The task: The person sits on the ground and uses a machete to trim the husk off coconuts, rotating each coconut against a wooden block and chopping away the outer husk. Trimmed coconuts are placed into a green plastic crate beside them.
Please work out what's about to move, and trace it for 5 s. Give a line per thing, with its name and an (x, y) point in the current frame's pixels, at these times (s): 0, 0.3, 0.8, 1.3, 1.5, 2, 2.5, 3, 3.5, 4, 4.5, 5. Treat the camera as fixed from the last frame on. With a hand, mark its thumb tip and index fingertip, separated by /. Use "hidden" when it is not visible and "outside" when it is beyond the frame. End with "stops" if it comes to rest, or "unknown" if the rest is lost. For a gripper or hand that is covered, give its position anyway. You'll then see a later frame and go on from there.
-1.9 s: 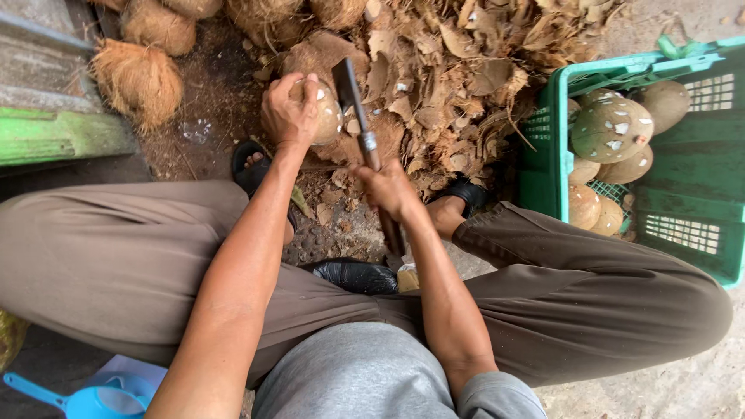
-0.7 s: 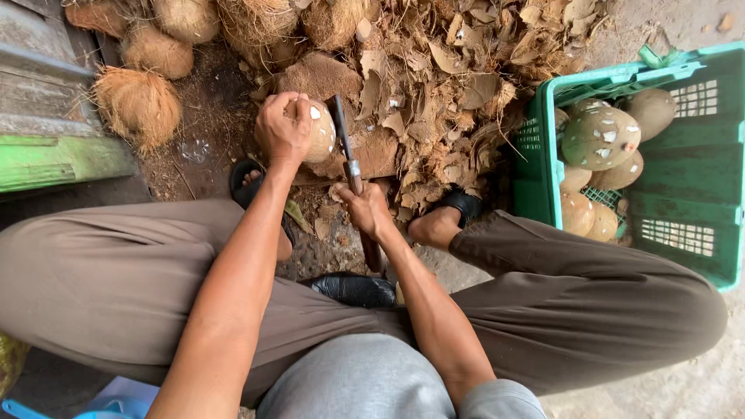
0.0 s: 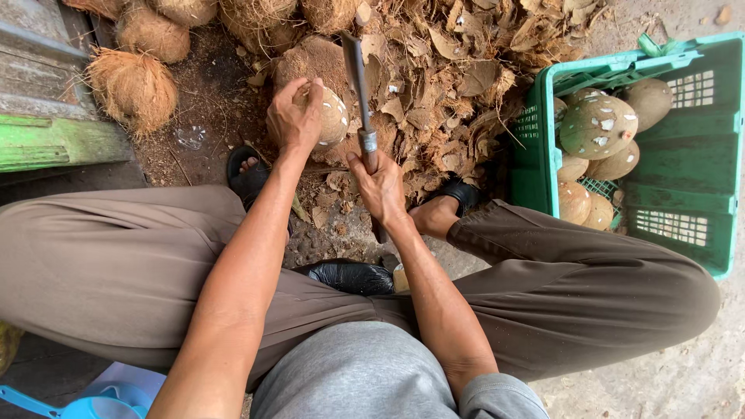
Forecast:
shelled brown coconut with white nicks: (317, 118) (316, 115) (307, 121) (306, 123) (312, 128) (297, 117) (304, 112) (303, 109) (309, 110) (310, 110) (306, 116) (303, 107)
machete with wooden handle: (368, 141) (367, 151) (374, 152) (376, 160) (387, 141) (380, 140) (354, 144) (353, 144) (365, 136) (370, 136) (359, 145) (379, 132)
left hand: (313, 81)/(307, 85) (315, 77)/(310, 85) (305, 86)/(305, 81) (315, 96)/(308, 87) (334, 113)/(303, 98) (318, 96)/(294, 75) (289, 72)/(298, 80) (300, 73)/(300, 81) (301, 74)/(302, 86) (307, 74)/(306, 81) (306, 74)/(296, 94) (305, 69)/(302, 71)
right hand: (352, 156)/(364, 175) (358, 170)/(360, 182) (363, 180)/(369, 182) (360, 184)/(370, 192) (365, 164)/(378, 177) (364, 159)/(378, 172) (348, 160)/(358, 176) (352, 156)/(357, 171) (354, 154)/(360, 168) (357, 152)/(366, 168) (356, 162)/(358, 171) (361, 150)/(373, 169)

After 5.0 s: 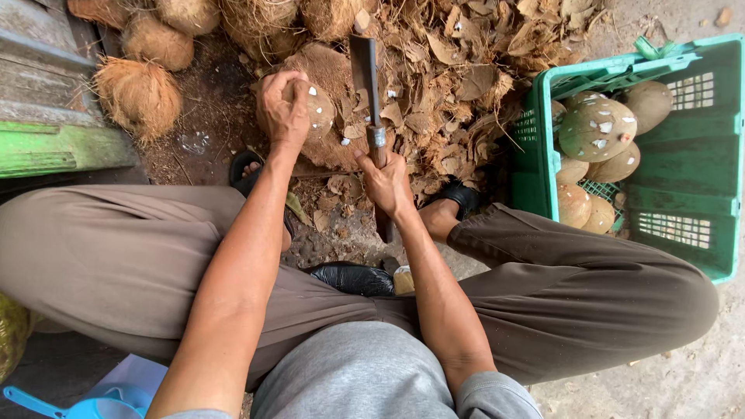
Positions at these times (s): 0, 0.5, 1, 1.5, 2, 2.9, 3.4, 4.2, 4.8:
machete with wooden handle: (377, 136) (357, 144) (360, 147) (359, 147) (351, 147) (369, 135) (375, 134) (363, 138) (371, 136)
left hand: (305, 75)/(302, 78) (309, 77)/(305, 82) (308, 93)/(286, 81) (302, 69)/(300, 73) (300, 77)/(270, 73) (312, 72)/(309, 77) (305, 82)/(298, 84) (300, 79)/(290, 79) (301, 81)/(288, 77)
right hand: (359, 154)/(372, 173) (345, 160)/(353, 175) (349, 166)/(359, 185) (348, 161)/(359, 177) (345, 162)/(352, 176) (352, 153)/(355, 166) (351, 148)/(356, 166) (348, 153)/(358, 172) (344, 148)/(350, 165)

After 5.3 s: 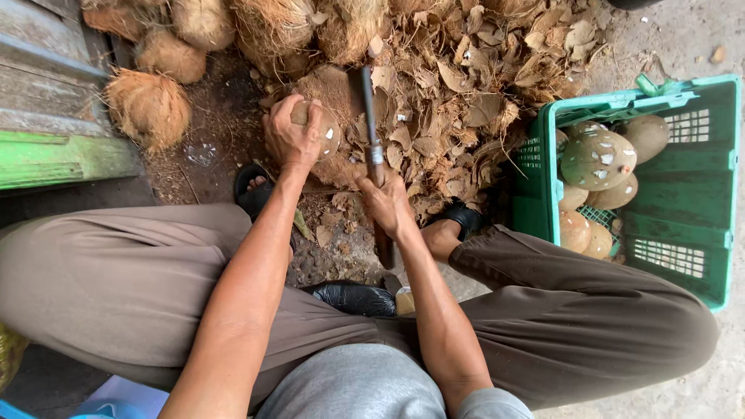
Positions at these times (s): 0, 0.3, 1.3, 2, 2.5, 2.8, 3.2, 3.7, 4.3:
shelled brown coconut with white nicks: (309, 130) (305, 129) (313, 142) (311, 141) (312, 148) (307, 139) (308, 141) (290, 151) (372, 113)
machete with wooden handle: (375, 155) (357, 172) (366, 175) (378, 163) (355, 177) (365, 167) (363, 163) (359, 168) (359, 170)
left hand: (314, 102)/(303, 101) (313, 105)/(303, 104) (311, 108)/(309, 121) (305, 102)/(306, 115) (298, 104)/(303, 121) (301, 106)/(304, 121) (309, 101)/(302, 124) (286, 122)/(279, 132) (360, 86)/(351, 76)
right hand: (357, 176)/(366, 190) (344, 184)/(354, 197) (355, 189)/(368, 206) (365, 180)/(372, 196) (351, 194)/(354, 199) (360, 186)/(361, 198) (349, 180)/(366, 198) (355, 191)/(359, 196) (356, 191)/(363, 190)

